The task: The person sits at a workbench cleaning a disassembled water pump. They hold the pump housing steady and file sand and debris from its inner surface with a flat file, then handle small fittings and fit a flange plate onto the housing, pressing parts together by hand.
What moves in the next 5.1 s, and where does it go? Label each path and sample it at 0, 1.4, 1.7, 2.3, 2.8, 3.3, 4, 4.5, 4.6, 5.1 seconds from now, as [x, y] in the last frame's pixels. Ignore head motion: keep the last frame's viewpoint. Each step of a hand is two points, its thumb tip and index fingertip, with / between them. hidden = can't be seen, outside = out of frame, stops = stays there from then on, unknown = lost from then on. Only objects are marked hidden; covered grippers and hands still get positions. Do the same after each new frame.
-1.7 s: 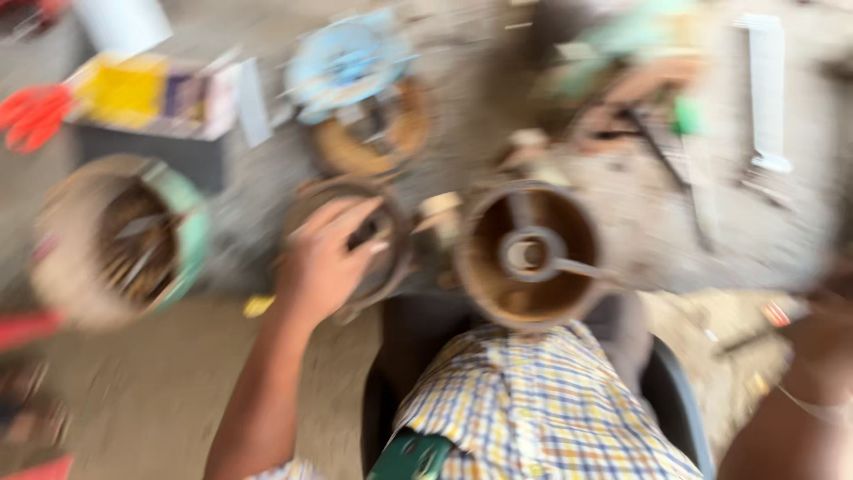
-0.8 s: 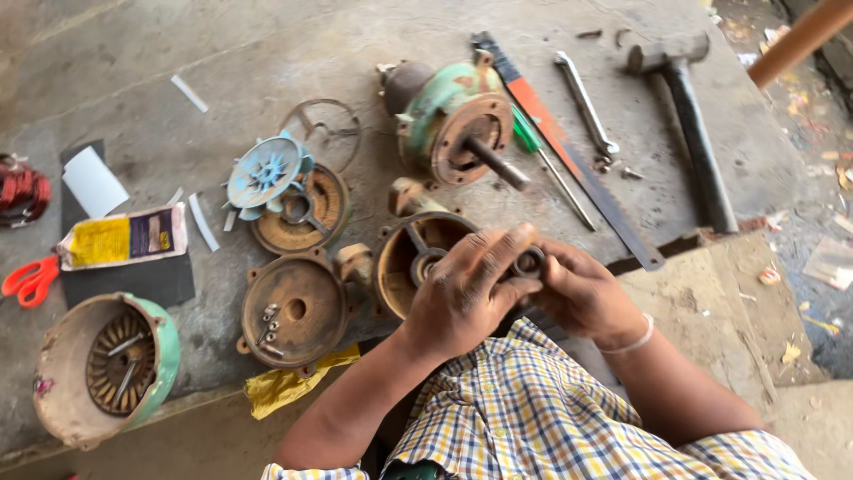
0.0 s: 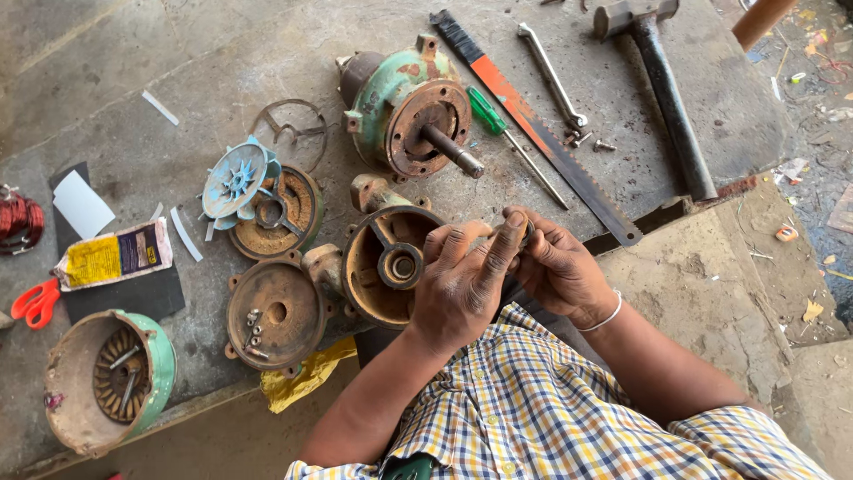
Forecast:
small brass and black shaft seal: [524, 233] [518, 240] [521, 191] [487, 173] [480, 169] [476, 167] [516, 234] [511, 242] [509, 240] [478, 259]
left hand: [500, 254]/[514, 218] [475, 263]/[476, 210] [443, 260]/[439, 214] [428, 256]/[424, 217] [430, 255]/[426, 217] [431, 256]/[430, 217] [474, 258]/[472, 222] [501, 265]/[506, 212] [501, 270]/[497, 211] [501, 282]/[463, 212]
right hand: [538, 235]/[506, 212] [544, 244]/[506, 219] [509, 217]/[524, 177] [473, 191]/[491, 159] [474, 184]/[483, 157] [472, 181]/[474, 160] [539, 236]/[509, 215] [525, 247]/[503, 212] [519, 255]/[524, 198] [519, 274]/[555, 210]

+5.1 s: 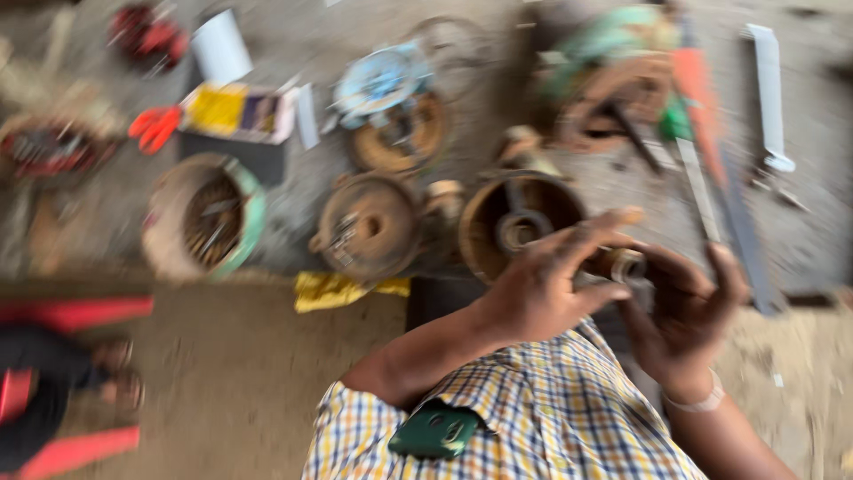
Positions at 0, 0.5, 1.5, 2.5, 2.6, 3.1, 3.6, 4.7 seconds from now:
small brass and black shaft seal: [618, 264] [321, 190] hidden [303, 181] stops
rusty pump housing with two flanged ports: [517, 229] [517, 229] [517, 229] [521, 244] [518, 248] [522, 222] [489, 228] [469, 246]
left hand: [625, 295]/[625, 209] [335, 199]/[285, 151] [337, 182]/[329, 149] [462, 166]/[464, 189] [464, 172]/[465, 190] [495, 291]/[483, 249] [488, 179]/[469, 125] [396, 203]/[431, 164]
right hand: [628, 293]/[711, 247] [719, 268]/[717, 257] [708, 260]/[741, 234] [606, 205]/[575, 165] [613, 210]/[578, 164] [637, 237]/[596, 178] unknown

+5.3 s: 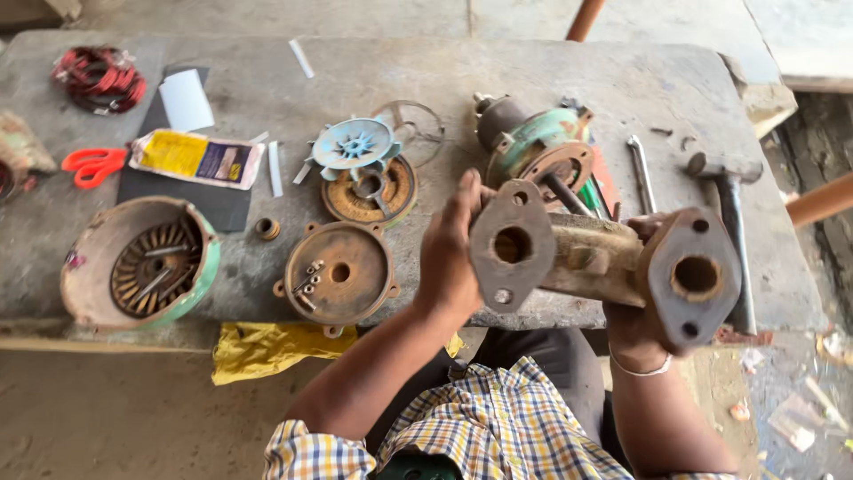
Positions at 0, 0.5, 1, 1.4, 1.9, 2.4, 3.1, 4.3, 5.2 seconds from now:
rusty pump housing with two flanged ports: [596, 256] [652, 312] [587, 228] [586, 224] [573, 219] [567, 212] [570, 201] [633, 199] [640, 198]
left hand: [468, 181]/[511, 205] [604, 369]/[572, 290] [548, 252]/[526, 207] [541, 243]/[522, 203] [536, 239]/[515, 200] [540, 237]/[509, 193] [558, 232]/[518, 189] [592, 242]/[512, 186] [594, 246]/[521, 181]
right hand: [695, 268]/[692, 213] [759, 326]/[710, 272] [705, 225]/[660, 194] [702, 203]/[659, 174] [682, 197]/[638, 171] [666, 187]/[629, 162] [641, 180]/[621, 158] [690, 192]/[668, 153] [709, 182]/[684, 149]

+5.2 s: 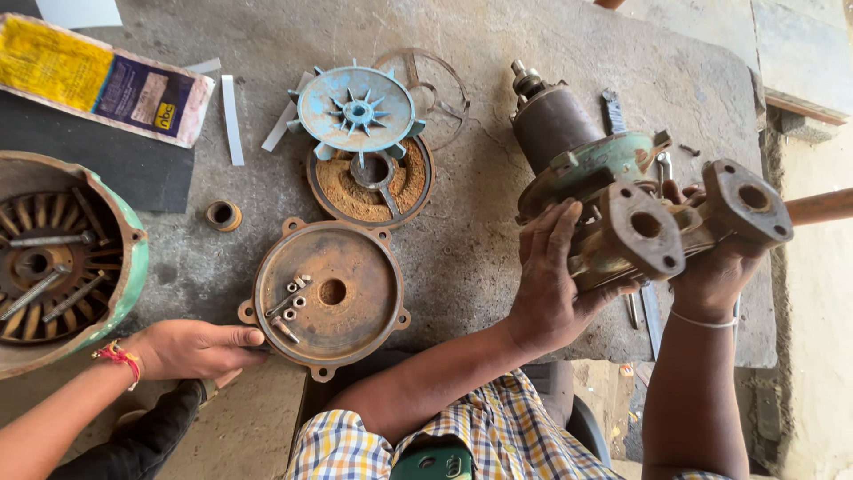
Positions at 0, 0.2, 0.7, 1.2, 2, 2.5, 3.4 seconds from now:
rusty pump housing with two flanged ports: [670, 233] [675, 235] [677, 225] [673, 226] [683, 267] [652, 269] [696, 300]
motor rotor with shaft and green bracket: [586, 167] [586, 167] [593, 164] [599, 163] [598, 207] [608, 207] [576, 236]
left hand: [632, 294]/[573, 208] [645, 293]/[585, 202] [655, 273]/[594, 187] [657, 277]/[606, 183] [670, 345]/[614, 232] [644, 198]/[627, 120] [633, 201]/[651, 182]
right hand: [763, 246]/[728, 190] [784, 246]/[725, 186] [766, 226]/[719, 178] [750, 230]/[684, 157] [747, 267]/[699, 205] [734, 232]/[746, 207] [728, 383]/[721, 306]

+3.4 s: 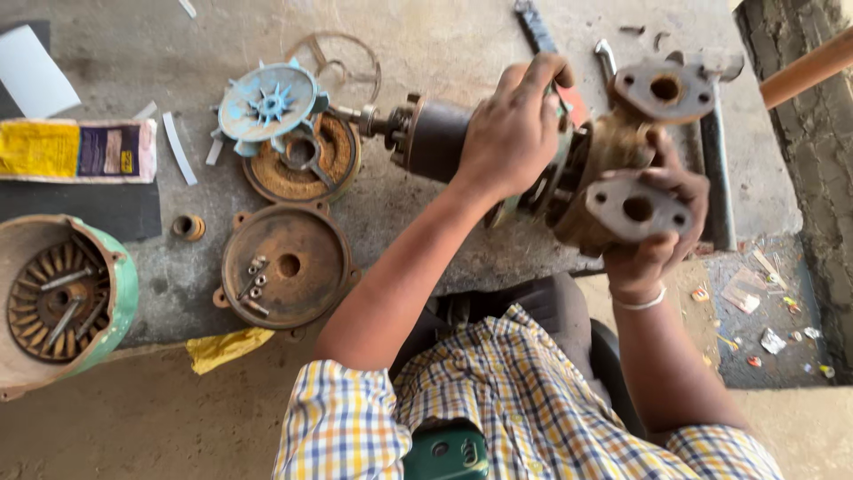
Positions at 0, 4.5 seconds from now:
rusty pump housing with two flanged ports: [620, 171] [553, 147]
motor rotor with shaft and green bracket: [513, 153] [469, 143]
left hand: [552, 98]/[566, 73] [523, 40]/[513, 36]
right hand: [659, 241]/[658, 170] [726, 169]/[696, 116]

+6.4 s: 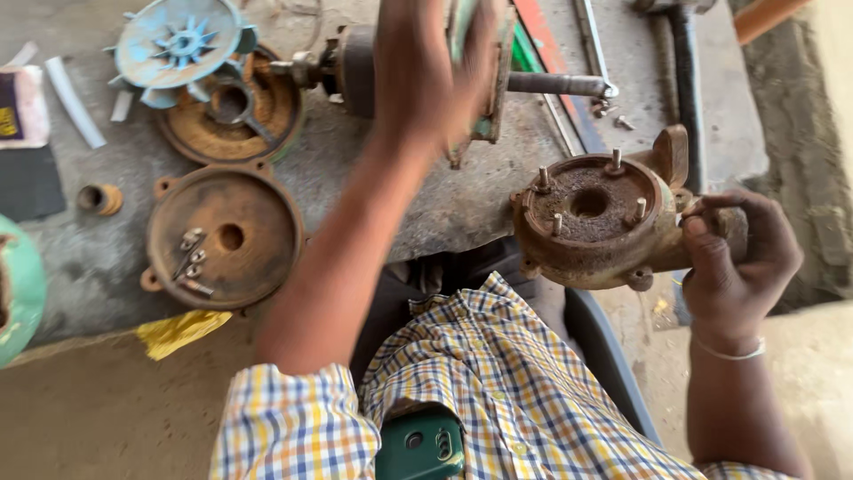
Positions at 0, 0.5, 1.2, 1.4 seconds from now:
rusty pump housing with two flanged ports: [597, 217] [536, 185] [520, 161] [524, 163]
motor rotor with shaft and green bracket: [460, 76] [456, 18] [414, 22] [414, 22]
long steel bolt: hidden outside [37, 258] [187, 246]
left hand: [485, 41]/outside outside [96, 219]/[86, 202] [188, 246]/[187, 229]
right hand: [699, 222]/[711, 205] [609, 217]/[628, 206] [577, 231]/[600, 199] [592, 235]/[596, 194]

